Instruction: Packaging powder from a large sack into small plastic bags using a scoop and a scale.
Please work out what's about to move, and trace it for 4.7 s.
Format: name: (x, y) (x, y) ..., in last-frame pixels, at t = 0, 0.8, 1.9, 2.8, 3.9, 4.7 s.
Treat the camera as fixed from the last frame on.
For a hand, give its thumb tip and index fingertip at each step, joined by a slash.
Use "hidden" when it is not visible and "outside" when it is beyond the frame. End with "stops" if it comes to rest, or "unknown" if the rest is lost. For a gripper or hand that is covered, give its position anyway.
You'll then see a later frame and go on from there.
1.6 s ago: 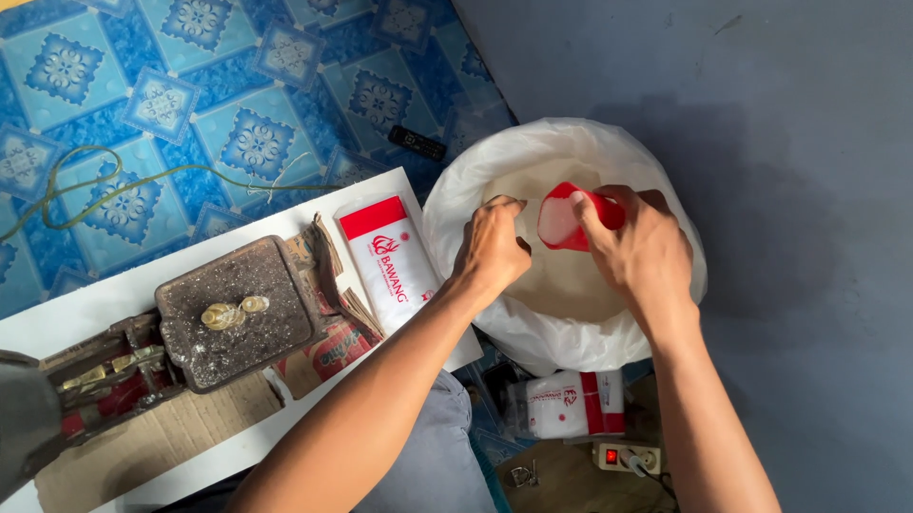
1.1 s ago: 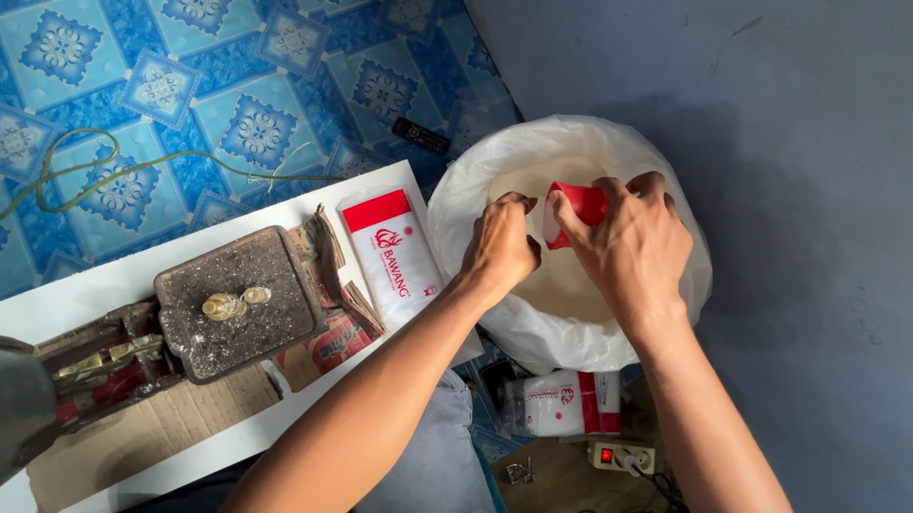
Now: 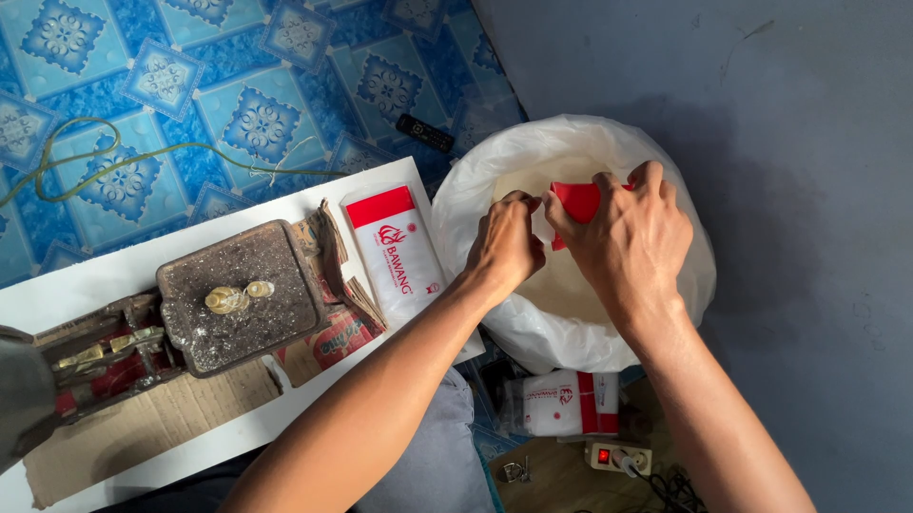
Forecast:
red plastic scoop cup: (573, 207) (571, 245) (545, 256) stops
small clear plastic bag of powder: (541, 227) (544, 216) (546, 224) (531, 224) outside outside
left hand: (537, 244)/(537, 204) (528, 230)/(538, 193) (519, 210)/(538, 196) (513, 211)/(510, 203) outside outside
right hand: (547, 202)/(601, 191) (597, 233)/(587, 233) (575, 217)/(573, 228) (563, 225)/(561, 230) outside outside

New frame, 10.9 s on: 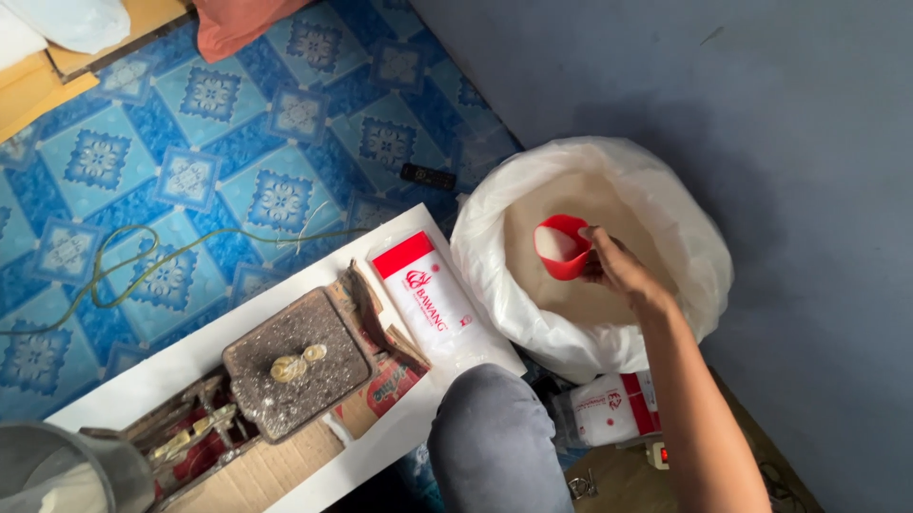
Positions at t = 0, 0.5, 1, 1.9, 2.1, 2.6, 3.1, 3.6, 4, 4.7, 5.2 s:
red plastic scoop cup: (564, 247) (519, 241) (304, 313) outside outside outside outside outside outside outside outside
right hand: (581, 226)/(578, 243) (538, 213)/(523, 240) (306, 285)/(298, 288) outside outside outside outside outside outside outside outside

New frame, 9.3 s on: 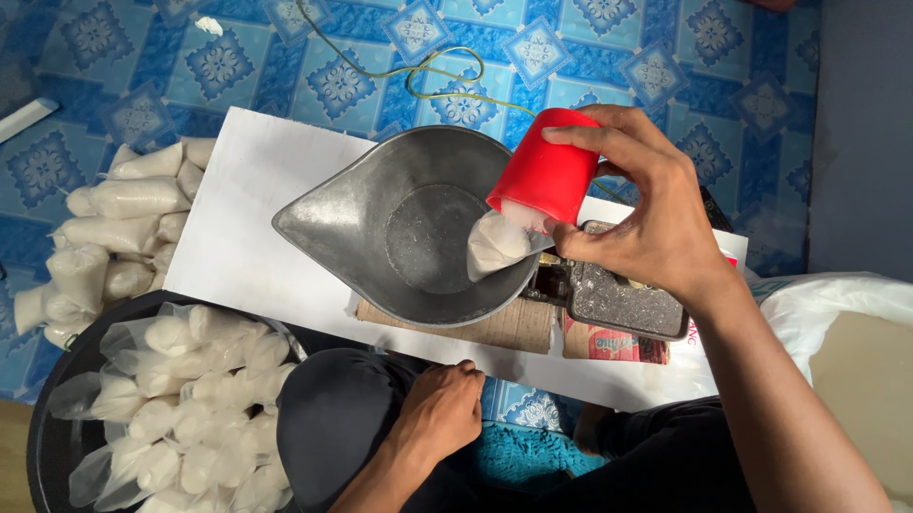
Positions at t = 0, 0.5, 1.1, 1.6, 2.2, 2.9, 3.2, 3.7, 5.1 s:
right hand: (549, 229)/(553, 129) (547, 228)/(554, 131) (589, 174)/(582, 116) (568, 207)/(573, 123) (558, 233)/(555, 135) (556, 242)/(550, 142) (556, 243)/(553, 142) (556, 242)/(553, 144) (588, 189)/(592, 114)

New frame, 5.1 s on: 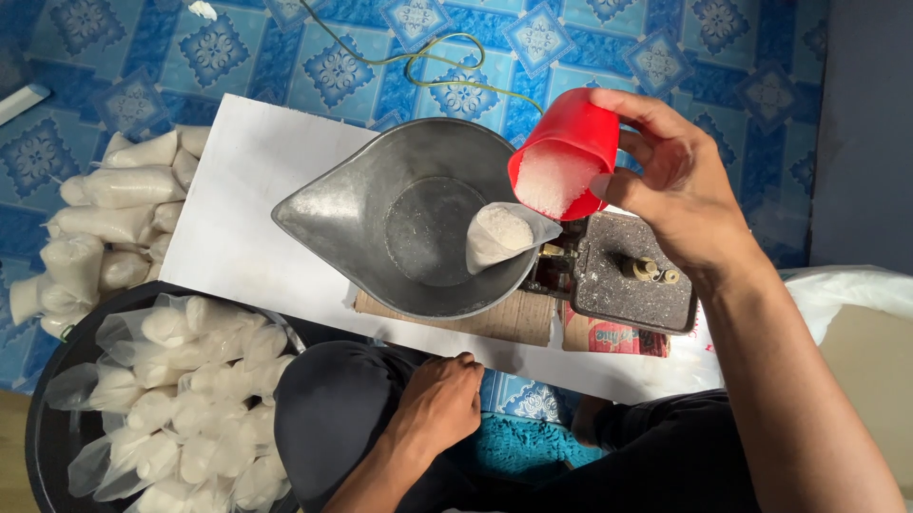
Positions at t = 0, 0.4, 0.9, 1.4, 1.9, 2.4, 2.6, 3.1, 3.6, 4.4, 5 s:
red plastic scoop cup: (564, 155) (563, 156) (546, 165) (540, 166) (541, 165) (550, 160) (552, 158) (553, 159) (551, 160) (537, 167) (540, 165)
right hand: (591, 180)/(597, 101) (588, 183)/(596, 103) (565, 223)/(567, 124) (556, 229)/(556, 128) (555, 229)/(558, 127) (573, 200)/(581, 111) (578, 195)/(585, 109) (576, 204)/(581, 112) (573, 206)/(581, 113) (555, 236)/(552, 136) (556, 226)/(555, 128)

